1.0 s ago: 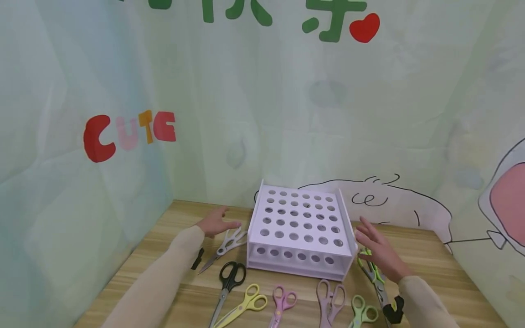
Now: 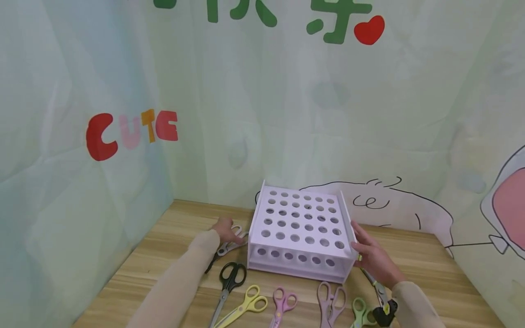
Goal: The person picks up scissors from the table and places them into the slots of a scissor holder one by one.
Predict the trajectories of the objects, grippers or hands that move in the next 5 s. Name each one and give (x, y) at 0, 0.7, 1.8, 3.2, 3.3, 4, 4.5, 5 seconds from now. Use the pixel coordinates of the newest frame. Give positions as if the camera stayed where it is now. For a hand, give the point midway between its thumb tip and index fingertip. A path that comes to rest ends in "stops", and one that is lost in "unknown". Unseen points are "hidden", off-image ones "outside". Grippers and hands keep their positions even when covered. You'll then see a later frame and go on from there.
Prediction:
white-handled scissors: (226, 248) (227, 248) (222, 239) (240, 193) (244, 191) (263, 178) (268, 182) (272, 192)
left hand: (229, 232) (228, 233) (223, 223) (232, 176) (235, 172) (251, 162) (256, 167) (262, 179)

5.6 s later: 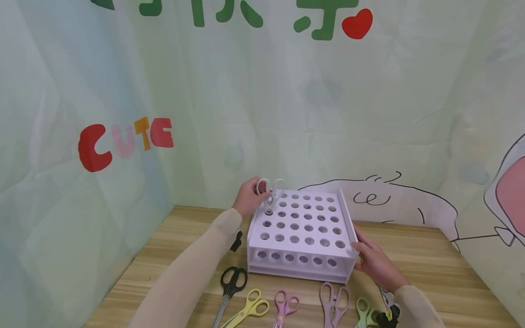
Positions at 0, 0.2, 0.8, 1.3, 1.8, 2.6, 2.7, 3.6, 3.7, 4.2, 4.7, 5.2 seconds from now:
black-handled scissors: (227, 295) (227, 295) (227, 295) (227, 295) (227, 295) (227, 296) (227, 296) (228, 294) (227, 293) (226, 290) (223, 266) (226, 238)
left hand: (259, 191) (259, 190) (249, 182) (237, 198) (232, 220) (231, 263) (230, 266) (226, 275) (226, 273) (225, 268) (220, 242) (220, 213)

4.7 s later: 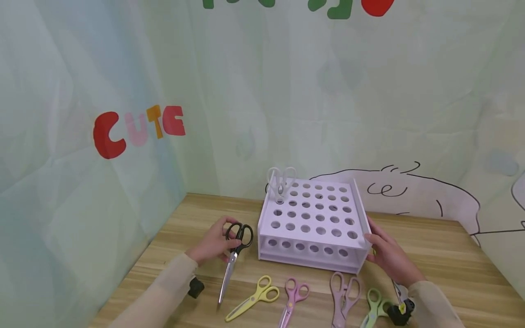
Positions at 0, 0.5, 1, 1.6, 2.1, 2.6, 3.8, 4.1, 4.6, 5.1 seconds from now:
black-handled scissors: (234, 254) (237, 227) (251, 204) (263, 185) (268, 181) (274, 187) (278, 198) stops
left hand: (231, 230) (231, 202) (242, 183) (247, 165) (251, 162) (259, 171) (267, 192) (268, 197) stops

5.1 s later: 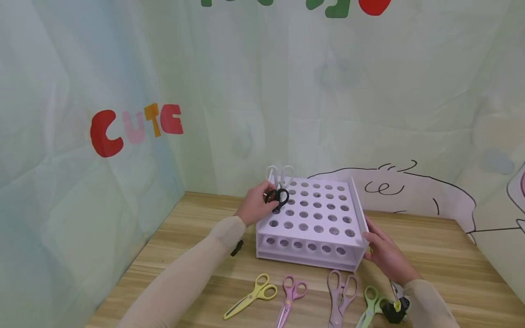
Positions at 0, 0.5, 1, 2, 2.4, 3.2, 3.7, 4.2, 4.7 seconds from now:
left hand: (269, 197) (269, 196) (271, 197) (253, 219) (252, 242) (257, 281) (256, 285) (256, 285) (254, 280)

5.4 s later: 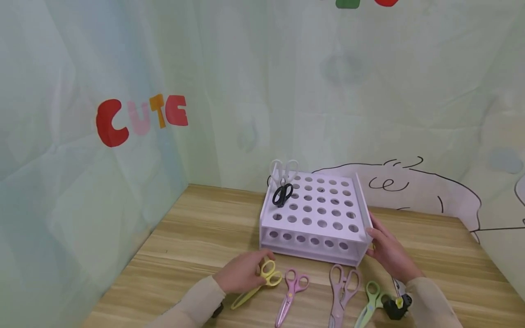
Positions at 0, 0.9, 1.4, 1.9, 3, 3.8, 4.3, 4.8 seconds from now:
yellow scissors: (260, 282) (272, 245) (273, 222) (274, 203) (279, 208) (279, 212) stops
left hand: (261, 270) (264, 230) (262, 209) (261, 193) (267, 196) (269, 207) stops

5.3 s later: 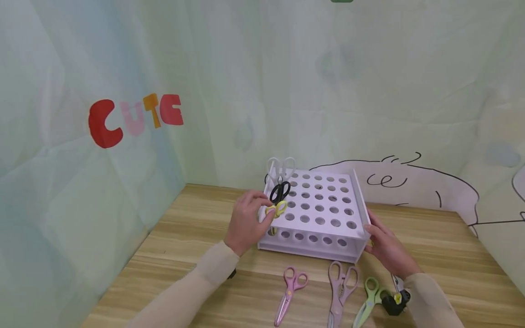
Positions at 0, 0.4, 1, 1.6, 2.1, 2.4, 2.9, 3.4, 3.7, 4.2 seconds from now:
pink scissors: (290, 291) (290, 291) (290, 291) (289, 292) (290, 291) (289, 292) (290, 289) (294, 282) (298, 272) (301, 235)
left hand: (264, 208) (274, 223) (282, 248) (287, 266) (285, 279) (286, 277) (288, 274) (293, 265) (296, 255) (296, 218)

